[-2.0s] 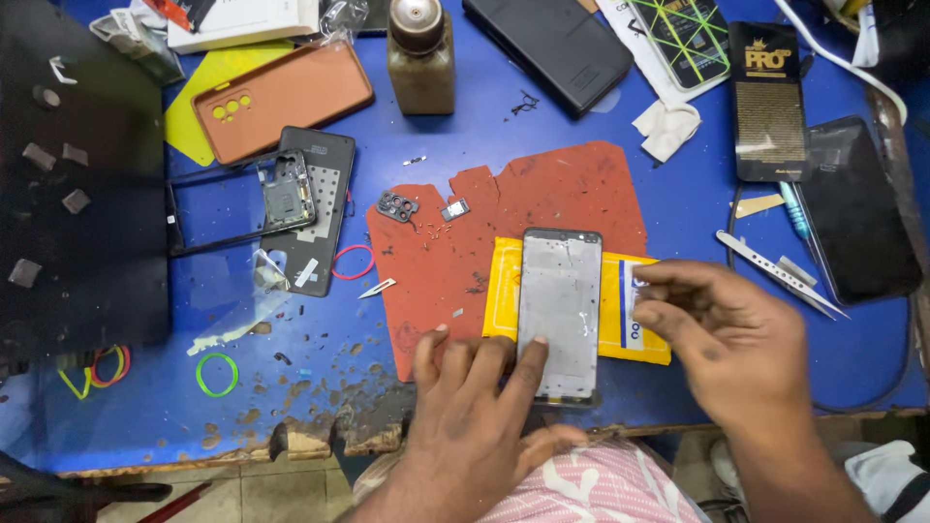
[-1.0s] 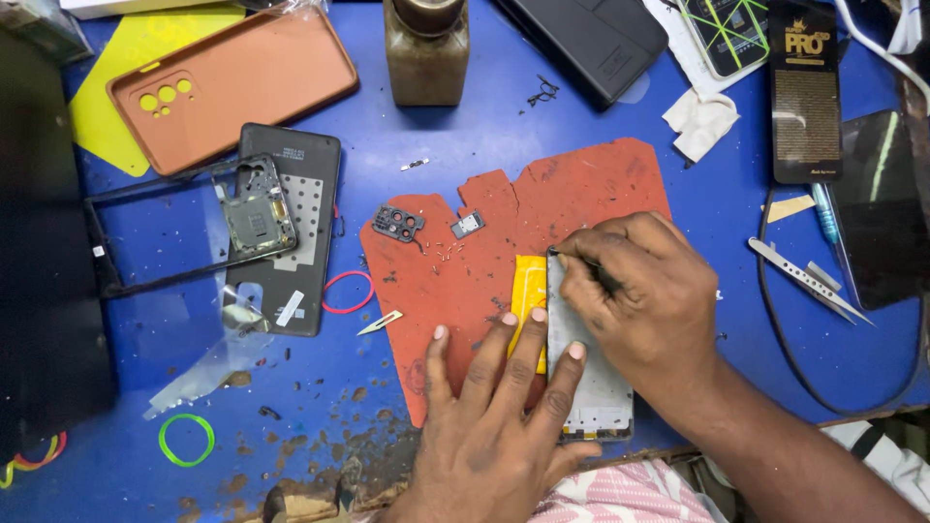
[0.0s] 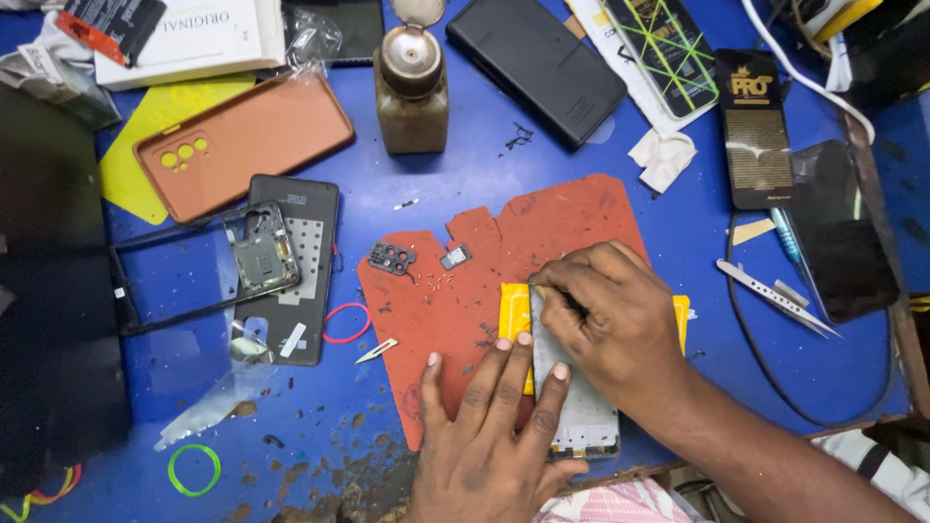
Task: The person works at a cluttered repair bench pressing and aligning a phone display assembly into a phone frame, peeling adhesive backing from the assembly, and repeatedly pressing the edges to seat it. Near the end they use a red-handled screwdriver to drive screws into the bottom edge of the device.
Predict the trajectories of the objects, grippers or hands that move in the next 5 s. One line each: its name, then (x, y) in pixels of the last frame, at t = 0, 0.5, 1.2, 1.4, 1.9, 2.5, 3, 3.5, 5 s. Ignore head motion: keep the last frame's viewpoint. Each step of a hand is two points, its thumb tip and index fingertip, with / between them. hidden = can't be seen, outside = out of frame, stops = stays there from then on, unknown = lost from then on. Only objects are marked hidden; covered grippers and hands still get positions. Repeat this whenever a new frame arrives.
small thin scraping blade: (554, 289) (549, 283) (549, 284) (552, 294) (551, 288) (554, 309) (555, 309) (558, 295) (553, 316)
right hand: (545, 294)/(545, 278) (550, 286)/(547, 270) (549, 287)/(547, 272) (547, 296)/(547, 280) (551, 292)/(548, 276) (552, 310)/(549, 297) (552, 312)/(550, 297) (556, 297)/(554, 281) (550, 321)/(551, 304)

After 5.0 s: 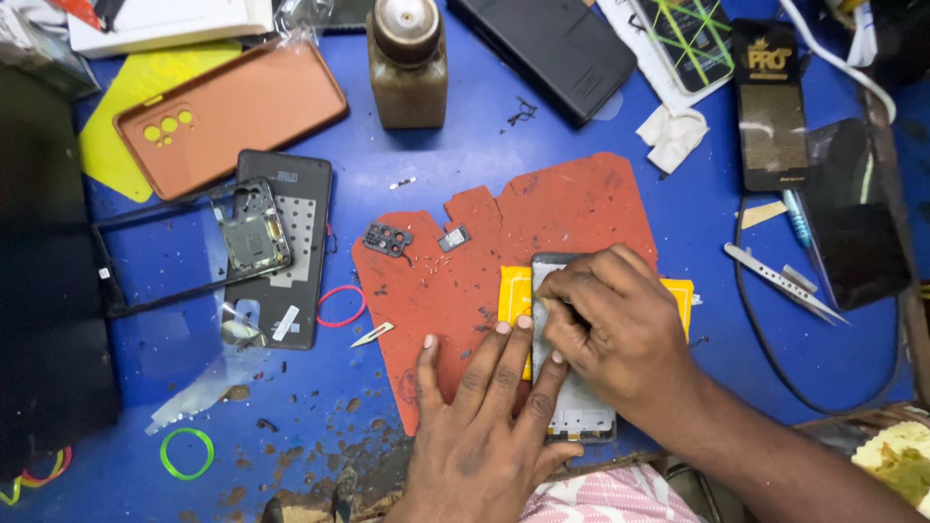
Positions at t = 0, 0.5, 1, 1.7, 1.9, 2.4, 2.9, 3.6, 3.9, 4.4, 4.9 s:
small thin scraping blade: (554, 304) (559, 304) (562, 302) (558, 302) (560, 310) (562, 311) (563, 307) (566, 317) (568, 317) (567, 314) (567, 322)
left hand: (577, 455)/(553, 356) (583, 453)/(552, 358) (585, 454)/(558, 358) (581, 457)/(557, 355) (582, 454)/(555, 361) (585, 453)/(556, 361) (584, 455)/(558, 356) (589, 455)/(557, 364) (585, 461)/(560, 363) (574, 465)/(558, 375) (575, 459)/(560, 375)
right hand: (550, 309)/(551, 291) (551, 309)/(555, 291) (559, 306)/(559, 288) (557, 309)/(557, 290) (556, 318)/(557, 300) (559, 317)/(559, 301) (561, 312)/(562, 296) (560, 324)/(560, 306) (566, 322)/(566, 306) (565, 320)/(565, 304) (562, 332)/(562, 314)

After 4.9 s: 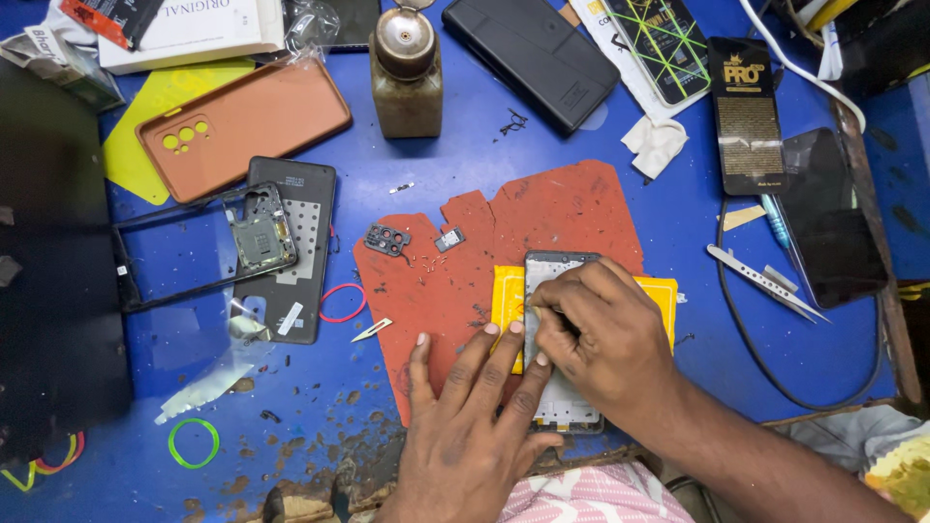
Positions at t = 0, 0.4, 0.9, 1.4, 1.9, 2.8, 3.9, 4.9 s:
small thin scraping blade: (546, 308) (545, 310) (546, 325) (544, 324) (545, 320) (546, 323) (552, 325) (552, 333)
right hand: (543, 318)/(542, 300) (541, 319)/(540, 301) (540, 330)/(539, 313) (542, 334)/(542, 314) (542, 332)/(542, 312) (544, 338)/(543, 315) (550, 336)/(550, 317) (547, 341)/(547, 322)

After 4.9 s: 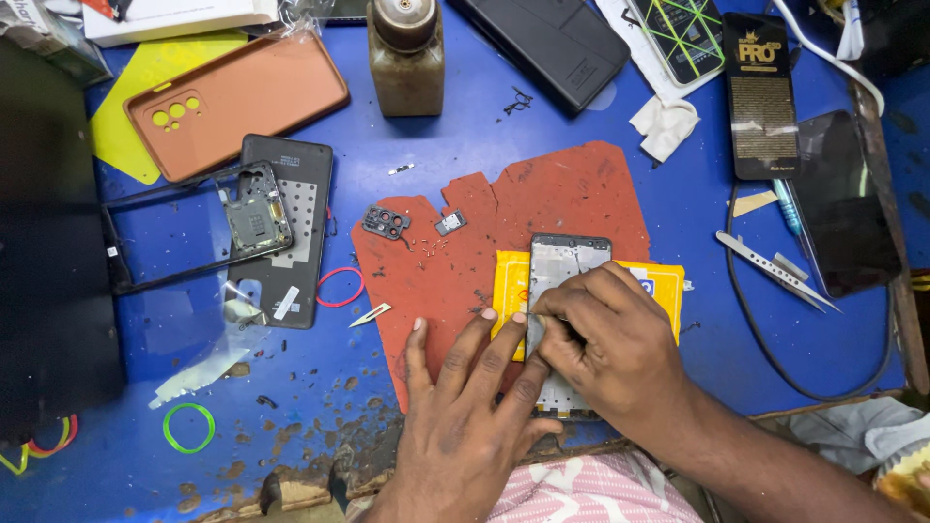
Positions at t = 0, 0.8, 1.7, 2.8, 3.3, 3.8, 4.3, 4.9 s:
small thin scraping blade: (549, 317) (551, 326) (551, 336) (574, 338) (558, 326) (555, 323) stops
left hand: (555, 430)/(539, 357) (554, 431)/(536, 370) (558, 429)/(527, 388) (567, 440)/(538, 370) (554, 423)/(528, 368) (552, 421)/(526, 368) stops
right hand: (545, 326)/(545, 305) (545, 339)/(547, 316) (549, 349)/(549, 326) (577, 344)/(575, 324) (557, 331)/(557, 311) (554, 330)/(555, 313) stops

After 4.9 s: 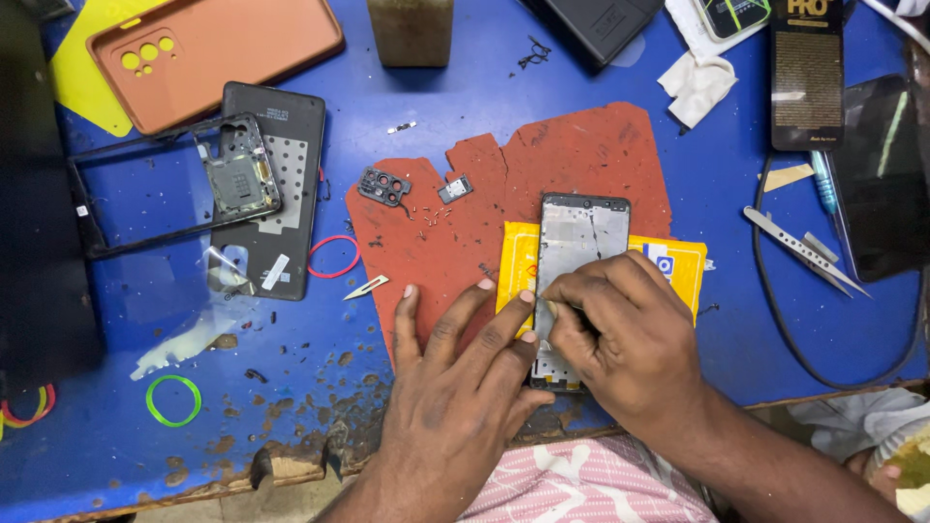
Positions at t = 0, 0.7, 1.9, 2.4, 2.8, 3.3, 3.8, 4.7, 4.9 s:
grey phone frame with metal plate: (581, 293) (581, 292) (581, 292) (582, 292) (582, 293) (584, 292) (591, 293) (597, 302) (615, 313)
small thin scraping blade: (559, 304) (559, 307) (557, 308) (554, 315) (553, 324) (554, 325) (561, 323) (640, 296) (706, 280)
left hand: (546, 403)/(524, 347) (545, 399)/(524, 344) (546, 400)/(524, 342) (545, 398)/(523, 342) (546, 400)/(526, 344) (540, 398)/(522, 352) (546, 400)/(527, 353) (560, 417)/(528, 366) (573, 395)/(540, 349)
right hand: (559, 308)/(559, 290) (560, 313)/(559, 295) (554, 319)/(557, 299) (556, 327)/(557, 304) (556, 334)/(558, 315) (557, 336)/(556, 315) (565, 331)/(565, 312) (638, 298)/(644, 287) (704, 294)/(716, 279)

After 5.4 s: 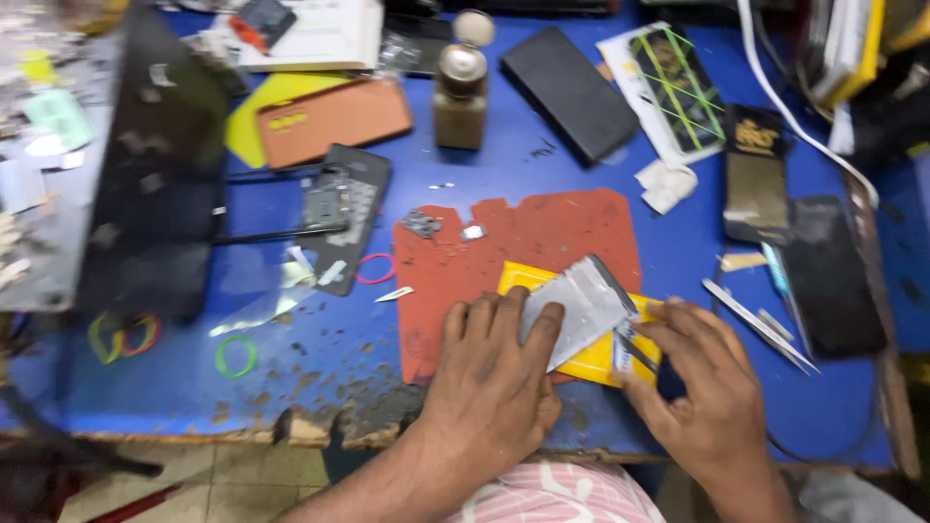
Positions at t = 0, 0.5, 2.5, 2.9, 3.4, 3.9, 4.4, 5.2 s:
grey phone frame with metal plate: (567, 317) (529, 325) (514, 309) (549, 304) (554, 279) (493, 285) (476, 275) (473, 265)
red-handled electric screwdriver: hidden hidden hidden (741, 337) (743, 340) (682, 336) (665, 302) (653, 290)
yellow padded packet: (578, 325) (582, 318) (555, 320) stops
left hand: (541, 390)/(551, 306) (502, 370)/(527, 293) unknown
right hand: (620, 377)/(643, 327) (591, 344)/(605, 258) (541, 423)/(526, 344) (745, 347)/(726, 289) (756, 326)/(713, 277) (654, 355)/(670, 290) (664, 318)/(657, 274) (653, 316)/(639, 259)

